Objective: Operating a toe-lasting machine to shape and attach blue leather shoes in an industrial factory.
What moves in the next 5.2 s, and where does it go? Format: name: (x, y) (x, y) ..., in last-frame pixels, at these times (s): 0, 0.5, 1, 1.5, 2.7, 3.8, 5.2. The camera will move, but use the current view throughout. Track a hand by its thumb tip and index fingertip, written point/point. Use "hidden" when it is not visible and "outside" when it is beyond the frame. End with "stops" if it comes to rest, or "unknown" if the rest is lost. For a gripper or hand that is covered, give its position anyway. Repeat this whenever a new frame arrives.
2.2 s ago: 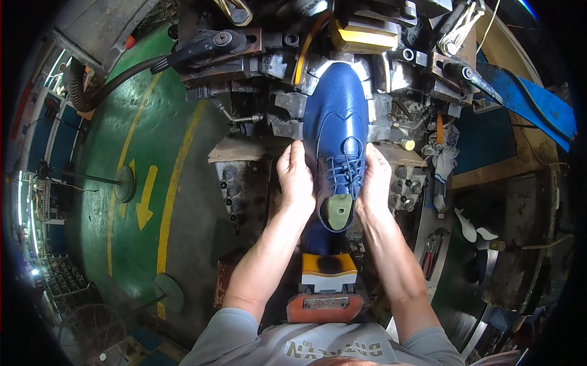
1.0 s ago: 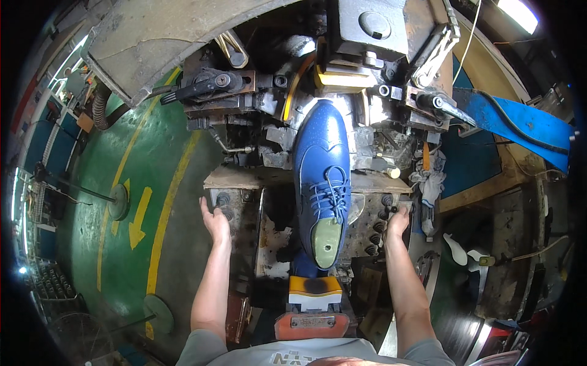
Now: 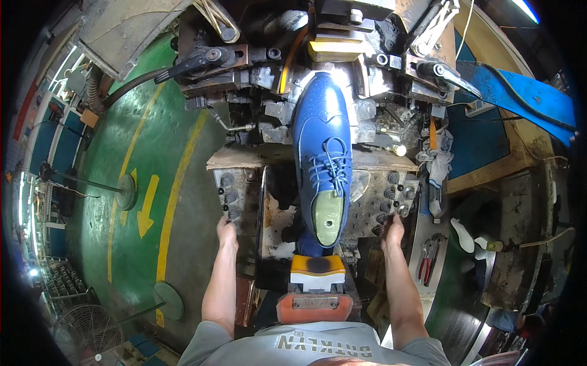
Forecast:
blue leather shoe on green last: (323, 154) (323, 154) (321, 154) (323, 171) (323, 171) (323, 171) (415, 306)
blue leather shoe on green last: (310, 245) (310, 245) (312, 239) (315, 232) (255, 343) (423, 358) (423, 358)
left hand: (228, 225)/(220, 216) (274, 182)/(281, 172) (285, 169)/(302, 165) (303, 250)/(298, 240) (216, 322)/(265, 296) (290, 164)/(254, 136) (359, 308)/(347, 262)
right hand: (392, 212)/(383, 209) (358, 184)/(338, 179) (352, 176)/(334, 177) (389, 227)/(383, 226) (400, 274)/(395, 271) (438, 325)/(435, 321) outside

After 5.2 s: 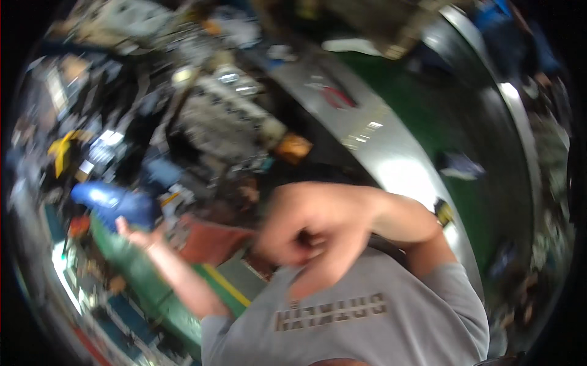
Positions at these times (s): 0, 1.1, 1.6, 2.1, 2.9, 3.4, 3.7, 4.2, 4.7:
blue leather shoe on green last: (117, 205) (312, 164) (402, 167) (458, 146) (469, 141) stops
blue leather lace-up shoe upper: hidden hidden (429, 109) (429, 109) (392, 146) (339, 156) (320, 168) (414, 132) (411, 152)
green shoe last with white insole: (352, 47) (352, 47) (352, 47) (352, 47) hidden hidden (421, 68) (484, 133) (430, 149)
left hand: (110, 233)/(118, 209) (306, 161)/(293, 134) (426, 182)/(417, 135) (394, 176)/(391, 157) (395, 145)/(391, 139) (346, 157)/(347, 155) (325, 159)/(324, 155) (384, 120)/(394, 128) (394, 133)/(402, 135)
right hand: (297, 300)/(318, 255) (321, 194)/(341, 148) (374, 185)/(396, 157) (460, 149)/(451, 151) (397, 99)/(396, 100) (388, 62)/(394, 61) (419, 67)/(425, 64) (470, 137)/(473, 132) (461, 147)/(454, 141)

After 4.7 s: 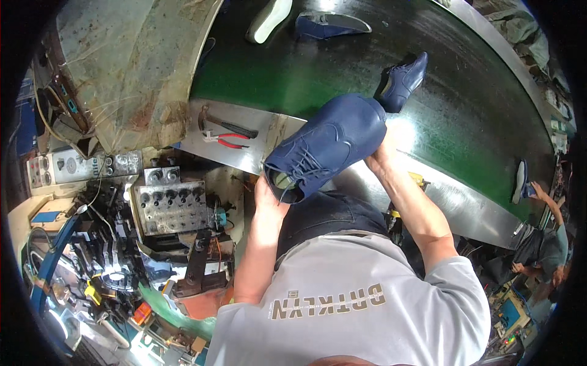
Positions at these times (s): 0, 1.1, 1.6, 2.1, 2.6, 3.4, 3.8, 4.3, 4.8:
blue leather lace-up shoe upper: (326, 146) (292, 191) (196, 258) (154, 289) (133, 275) (130, 273) (132, 273) (133, 270) (134, 266)
green shoe last with white insole: (285, 181) (291, 253) (209, 311) (170, 325) (147, 297) (141, 293) (143, 293) (146, 291) (149, 288)
left hand: (270, 163)/(286, 153) (262, 199)/(272, 198) (179, 274)/(189, 274) (147, 309)/(146, 302) (131, 294)/(129, 286) (126, 293)/(125, 284) (129, 292)/(127, 283) (130, 288)/(129, 279) (139, 283)/(136, 277)
right hand: (373, 112)/(365, 105) (279, 131)/(273, 129) (138, 231)/(145, 233) (118, 272)/(130, 281) (123, 271)/(127, 274) (118, 266)/(123, 269) (120, 266)/(124, 268) (120, 260)/(125, 263) (122, 260)/(127, 262)

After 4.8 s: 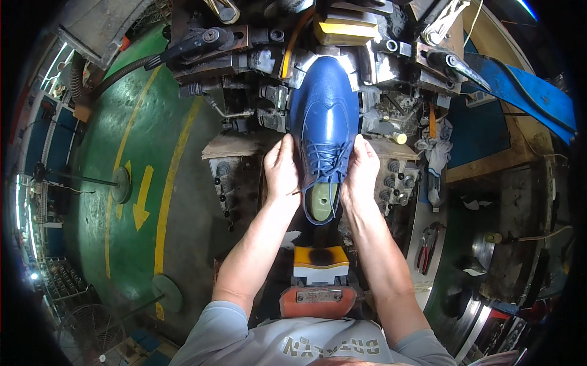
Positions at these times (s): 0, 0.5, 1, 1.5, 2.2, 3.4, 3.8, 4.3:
blue leather lace-up shoe upper: (324, 135) (323, 137) (323, 142) (323, 142) (323, 142) (324, 141) (323, 154) (323, 154)
left hand: (284, 135)/(297, 133) (292, 126)/(317, 127) (251, 153)/(259, 143) (218, 184)/(212, 169) (254, 191)/(247, 171) (279, 178)/(306, 169) (276, 200)/(289, 191) (298, 239)/(299, 237)
right hand: (361, 133)/(350, 136) (352, 125)/(332, 129) (388, 166)/(388, 160) (402, 184)/(402, 182) (383, 171)/(374, 161) (345, 137)/(327, 139) (392, 205)/(392, 204) (391, 229)/(390, 227)

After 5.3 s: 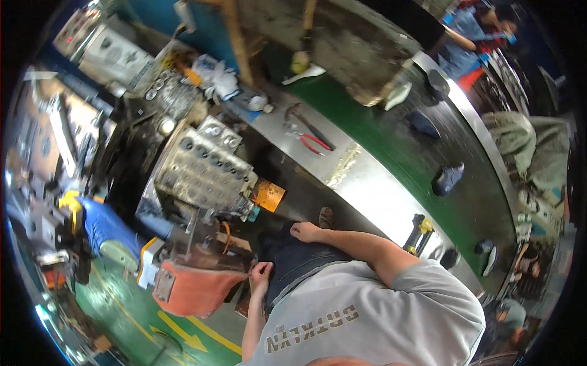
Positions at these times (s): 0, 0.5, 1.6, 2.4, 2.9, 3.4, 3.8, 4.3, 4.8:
blue leather lace-up shoe upper: (424, 124) (424, 124) (383, 164) (358, 178) (390, 172) (390, 182) (384, 175) (386, 192) (339, 204)
green shoe last with white insole: (396, 95) (396, 95) (396, 95) (387, 140) (427, 153) (379, 191) (377, 189) (395, 228) (359, 250)
left hand: (270, 264)/(270, 265) (326, 211)/(327, 222) (395, 167)/(392, 165) (363, 185)/(359, 182) (362, 169)/(372, 173) (366, 174)/(373, 172) (360, 175)/(364, 171) (374, 187)/(378, 193) (314, 203)/(321, 216)
right hand: (292, 231)/(294, 230) (362, 205)/(359, 206) (394, 118)/(392, 123) (388, 149)/(393, 135) (433, 146)/(437, 139) (431, 157)/(422, 153) (426, 150)/(416, 147) (411, 145)/(403, 143) (347, 143)/(339, 145)

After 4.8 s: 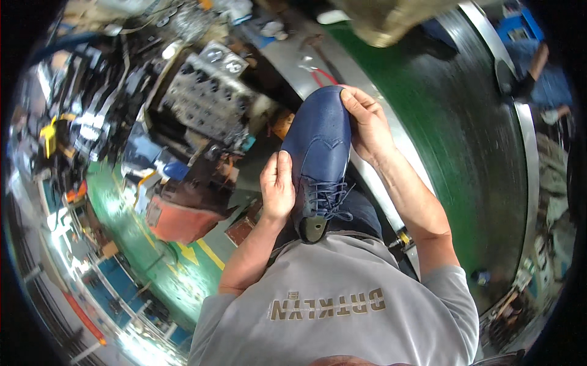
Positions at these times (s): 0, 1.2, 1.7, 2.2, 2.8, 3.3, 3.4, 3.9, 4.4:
blue leather lace-up shoe upper: (318, 163) (100, 147) (103, 142) (108, 138) stops
green shoe last with white insole: (314, 229) (92, 184) (95, 177) (102, 175) (96, 180) (97, 180) (101, 177) stops
left hand: (282, 154)/(289, 171) (94, 162)/(100, 149) (95, 156)/(102, 144) (104, 155)/(109, 144) (96, 149)/(111, 136) (105, 155)/(112, 145) (112, 170)/(116, 162) (171, 206)/(170, 212) (157, 207)/(151, 206)
right hand: (341, 91)/(330, 92) (99, 124)/(102, 130) (104, 118)/(107, 124) (107, 116)/(108, 123) (97, 122)/(104, 132) (100, 122)/(105, 129) (111, 116)/(117, 120) (169, 108)/(170, 110) (208, 110)/(207, 113)

